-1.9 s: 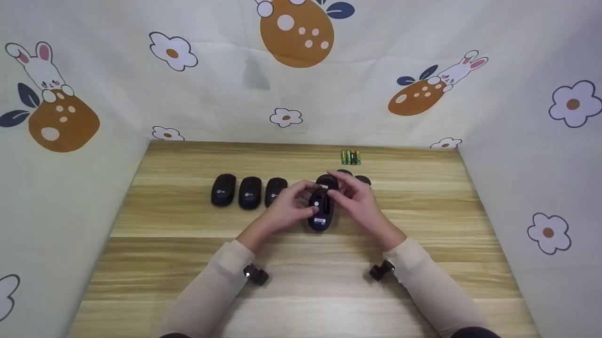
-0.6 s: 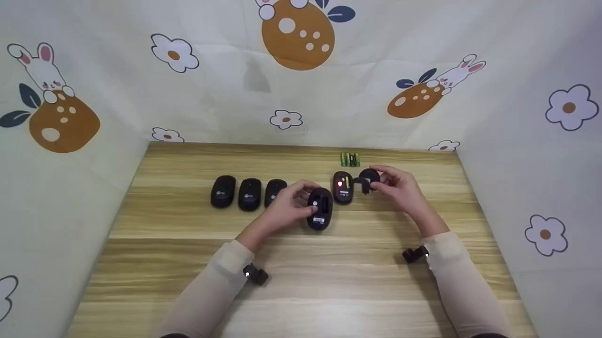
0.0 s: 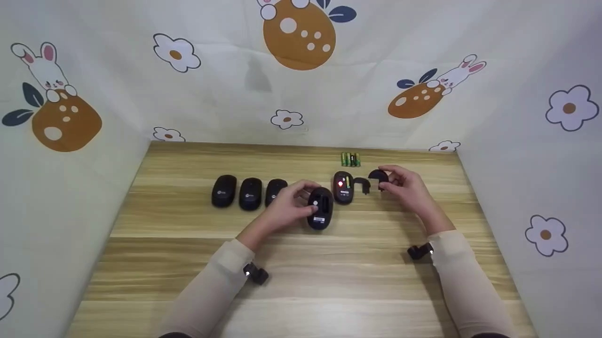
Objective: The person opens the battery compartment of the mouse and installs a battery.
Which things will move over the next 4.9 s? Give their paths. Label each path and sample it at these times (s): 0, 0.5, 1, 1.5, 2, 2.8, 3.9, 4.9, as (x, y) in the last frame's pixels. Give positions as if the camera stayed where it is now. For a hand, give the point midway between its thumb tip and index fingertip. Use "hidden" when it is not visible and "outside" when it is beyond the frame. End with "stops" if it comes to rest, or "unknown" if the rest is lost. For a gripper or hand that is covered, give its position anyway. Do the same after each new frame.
right hand: (376, 180) (378, 183) (378, 185) (378, 186) (378, 187) (374, 173) (354, 159) (360, 160)

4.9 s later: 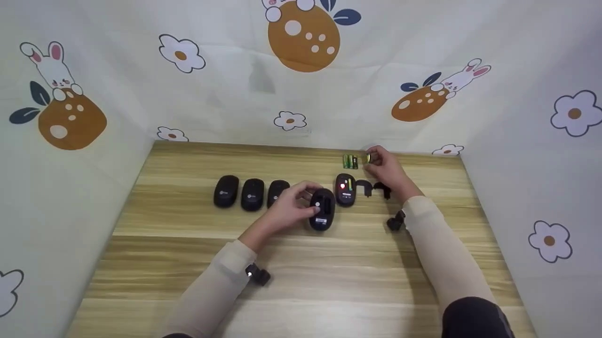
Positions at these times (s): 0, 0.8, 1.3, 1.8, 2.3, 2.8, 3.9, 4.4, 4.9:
green AA battery: (369, 159) (366, 163) (354, 177) (342, 187) (333, 197) (332, 200) (330, 203) hidden hidden
right hand: (362, 162) (361, 164) (350, 175) (339, 187) (328, 198) stops

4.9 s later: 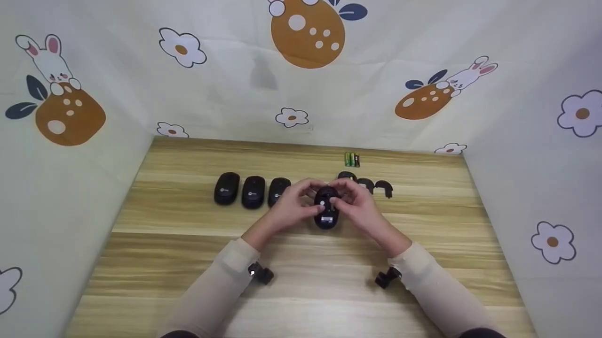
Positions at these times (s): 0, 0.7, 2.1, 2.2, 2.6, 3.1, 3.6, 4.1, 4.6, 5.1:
black wireless mouse: (326, 207) (325, 202) (326, 187) stops
green AA battery: hidden (330, 195) (331, 181) stops
left hand: (322, 200) (319, 192) (321, 190) (321, 191) (322, 192) (322, 191) (321, 191) (313, 188) (290, 188) (277, 194)
right hand: (326, 196) (324, 204) (324, 191) (323, 192) (322, 193) (323, 193) (323, 192) (318, 188) (297, 189) (280, 194)

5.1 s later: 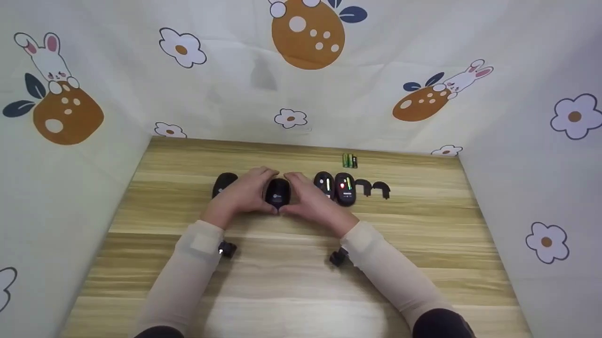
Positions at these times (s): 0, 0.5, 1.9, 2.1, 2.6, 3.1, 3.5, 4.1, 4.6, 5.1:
black wireless mouse: (277, 193) (277, 195) (298, 199) (302, 200) (310, 204) (316, 203) (317, 202) (322, 200) stops
left hand: (275, 195) (275, 199) (293, 201) (297, 203) (306, 206) (311, 205) (313, 204) stops
right hand: (278, 194) (275, 199) (296, 201) (299, 203) (308, 207) (314, 208) (316, 209) (322, 205) stops

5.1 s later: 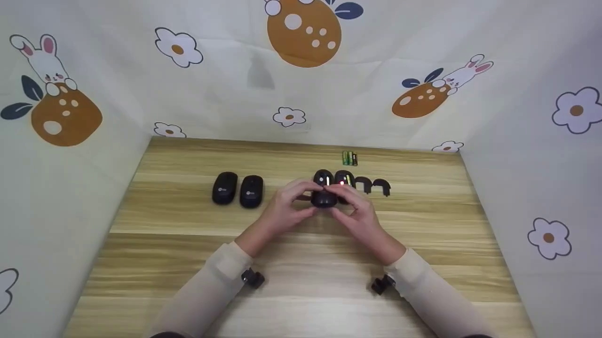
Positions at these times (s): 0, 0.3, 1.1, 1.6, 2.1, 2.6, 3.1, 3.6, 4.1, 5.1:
black wireless mouse: (324, 198) (323, 198) (322, 208) (323, 210) stops
black battery cover: hidden hidden (324, 197) (325, 198) (325, 198) (325, 198) (327, 193) (336, 186) (347, 182) (380, 175)
right hand: (325, 201) (323, 202) (322, 201) (323, 201) (324, 202) (324, 202) (326, 198) (335, 189) (345, 184) (378, 178)

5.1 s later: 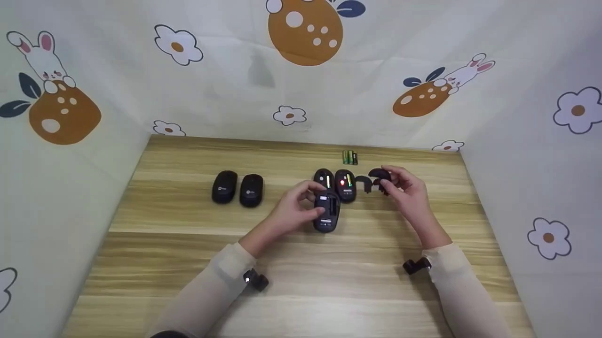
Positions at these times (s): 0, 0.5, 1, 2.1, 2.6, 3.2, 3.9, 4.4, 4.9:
black battery cover: (380, 175) (392, 175) (399, 178) (402, 184) (401, 184) (400, 185) (399, 186) (399, 186) hidden
right hand: (378, 178) (391, 178) (398, 180) (399, 185) (398, 186) (399, 187) (399, 181) (382, 170) (366, 161)

